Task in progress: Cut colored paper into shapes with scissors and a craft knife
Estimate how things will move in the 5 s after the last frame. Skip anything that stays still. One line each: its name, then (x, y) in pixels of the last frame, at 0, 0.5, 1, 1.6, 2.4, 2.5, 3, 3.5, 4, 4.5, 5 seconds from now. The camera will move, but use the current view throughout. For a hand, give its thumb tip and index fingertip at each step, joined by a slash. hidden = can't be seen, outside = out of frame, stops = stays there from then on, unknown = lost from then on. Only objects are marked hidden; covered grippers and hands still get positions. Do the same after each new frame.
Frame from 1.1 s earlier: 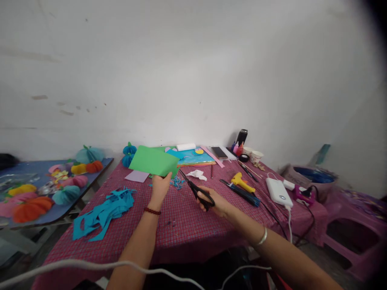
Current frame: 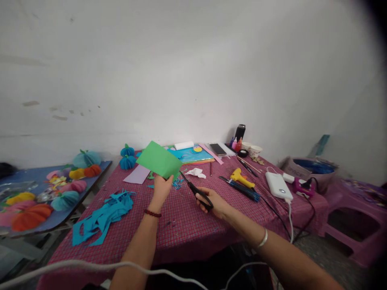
green paper sheet: (159, 160) (162, 168) (170, 169) (158, 151) (162, 150) stops
black-handled scissors: (195, 190) (200, 187) (195, 190) (199, 186) (202, 188) (202, 188) (214, 189) (250, 173) (245, 165) (235, 163) (235, 163)
crumpled white tissue: (195, 172) (195, 172) (195, 172) (195, 172) (195, 172) (195, 172) (199, 176) (223, 166) stops
left hand: (174, 177)/(172, 177) (171, 171)/(168, 171) (182, 177)/(178, 176) (158, 153)/(154, 151) (178, 148)/(176, 146) (183, 152)/(183, 149) (199, 174)/(201, 176) (223, 167)/(225, 166) (214, 173)/(218, 177) (176, 176)/(174, 175) (178, 180)/(179, 177)
right hand: (195, 195)/(192, 191) (202, 193)/(197, 186) (194, 194)/(188, 187) (204, 195)/(198, 184) (212, 199)/(201, 185) (212, 198)/(201, 188) (222, 203)/(213, 188) (255, 181)/(251, 170) (250, 170)/(246, 166) (231, 166)/(229, 166) (183, 181)/(184, 182)

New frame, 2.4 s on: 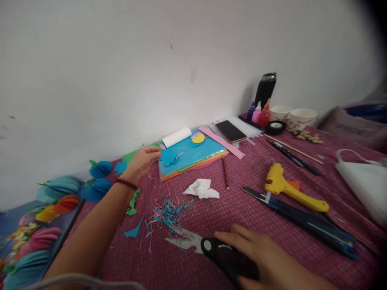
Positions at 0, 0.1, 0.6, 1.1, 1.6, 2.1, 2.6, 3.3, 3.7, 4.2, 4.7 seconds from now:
black-handled scissors: (215, 248) (214, 251) (248, 276) (328, 197) (290, 158) (276, 166) stops
crumpled white tissue: (201, 189) (201, 189) (207, 190) (246, 169) stops
left hand: (162, 153)/(159, 149) (170, 161)/(168, 155) (205, 192)/(209, 194) (248, 179)/(254, 176) (237, 218)/(248, 227) (147, 259)/(145, 247) (157, 252)/(160, 239) (164, 267)/(169, 231) (159, 256)/(165, 231) (155, 252)/(154, 243) (160, 248)/(157, 247)
right hand: (241, 275)/(212, 240) (241, 276)/(213, 249) outside/(241, 255) (350, 224)/(327, 187) (305, 168)/(291, 157) (265, 173)/(259, 169) (173, 237)/(175, 239) (184, 226)/(185, 235) (174, 230)/(177, 240) (172, 242)/(174, 245) (174, 246)/(172, 252)

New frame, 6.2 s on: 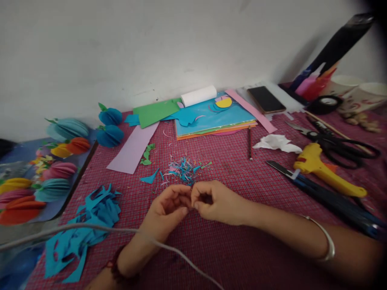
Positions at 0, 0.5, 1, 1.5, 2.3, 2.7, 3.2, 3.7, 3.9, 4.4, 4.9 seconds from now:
left hand: (192, 208)/(191, 192) (184, 202)/(188, 201) (186, 204)/(192, 205) (181, 199)/(186, 204) (183, 206)/(188, 200) (185, 209)/(189, 206) (184, 202)/(191, 201) (190, 212)/(197, 207) (192, 206)/(196, 209) (186, 200)/(191, 204) (190, 206)/(193, 209)
right hand: (198, 207)/(198, 209) (191, 198)/(192, 202) (189, 200)/(196, 204) (190, 204)/(188, 207) (198, 218)/(187, 218) (198, 234)/(175, 222) (199, 228)/(174, 218) (198, 232)/(179, 215) (200, 233)/(180, 219) (201, 230)/(179, 220) (202, 236)/(193, 242)

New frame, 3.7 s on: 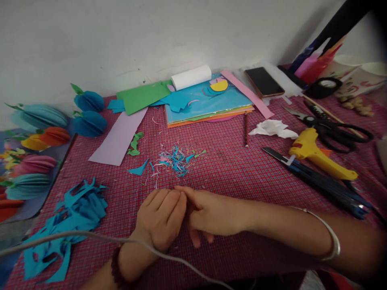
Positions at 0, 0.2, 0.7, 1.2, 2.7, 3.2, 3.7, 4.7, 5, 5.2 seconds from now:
left hand: (181, 204)/(188, 199) (183, 198)/(187, 201) (177, 192)/(182, 196) (181, 198)/(184, 200) (175, 196)/(178, 200) (175, 189)/(174, 196) (179, 192)/(176, 201) (176, 189)/(173, 202) (179, 195)/(178, 206) (180, 195)/(178, 208)
right hand: (190, 224)/(170, 208) (192, 225)/(171, 212) (192, 223)/(169, 213) (193, 227)/(184, 235) (192, 223)/(172, 216) (189, 191)/(174, 186) (182, 192)/(177, 196) (179, 193)/(178, 194) (186, 195)/(186, 198) (182, 195)/(184, 196)

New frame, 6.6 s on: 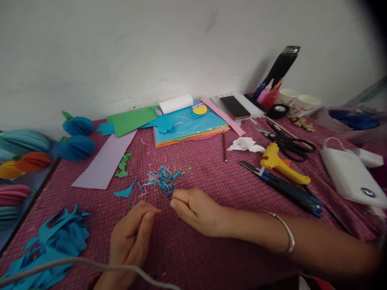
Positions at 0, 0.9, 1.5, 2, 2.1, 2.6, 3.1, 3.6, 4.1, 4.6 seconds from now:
left hand: (152, 213)/(160, 216) (146, 222)/(153, 240) (114, 215)/(133, 228) (145, 207)/(138, 228) (153, 210)/(149, 228) (146, 207)/(139, 226) (153, 225)/(148, 209) (145, 222)/(141, 212) (153, 217)/(146, 210) (160, 212)/(154, 208)
right hand: (171, 202)/(185, 211) (173, 196)/(178, 201) (190, 189)/(191, 192) (198, 180)/(205, 190) (197, 180)/(204, 189) (196, 182)/(196, 184) (194, 189)/(193, 190) (155, 208)/(151, 208) (159, 205)/(159, 204) (166, 201)/(168, 198)

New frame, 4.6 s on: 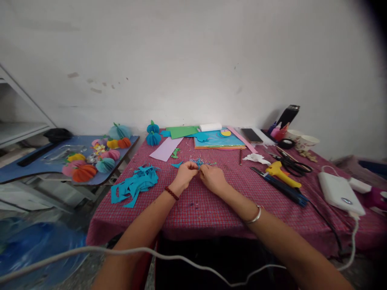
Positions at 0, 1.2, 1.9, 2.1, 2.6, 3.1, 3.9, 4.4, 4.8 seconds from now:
left hand: (200, 172)/(198, 169) (197, 163)/(195, 163) (198, 162)/(195, 166) (198, 163)/(195, 168) (200, 154)/(195, 160) (214, 144)/(216, 141) (216, 143)/(217, 141) (214, 138)/(216, 141) (213, 135)/(216, 133)
right hand: (202, 171)/(202, 172) (205, 167)/(206, 169) (210, 161)/(211, 169) (207, 166)/(206, 167) (202, 163)/(200, 166) (222, 155)/(220, 153) (220, 151)/(217, 146) (220, 152)/(217, 148) (225, 142)/(224, 140)

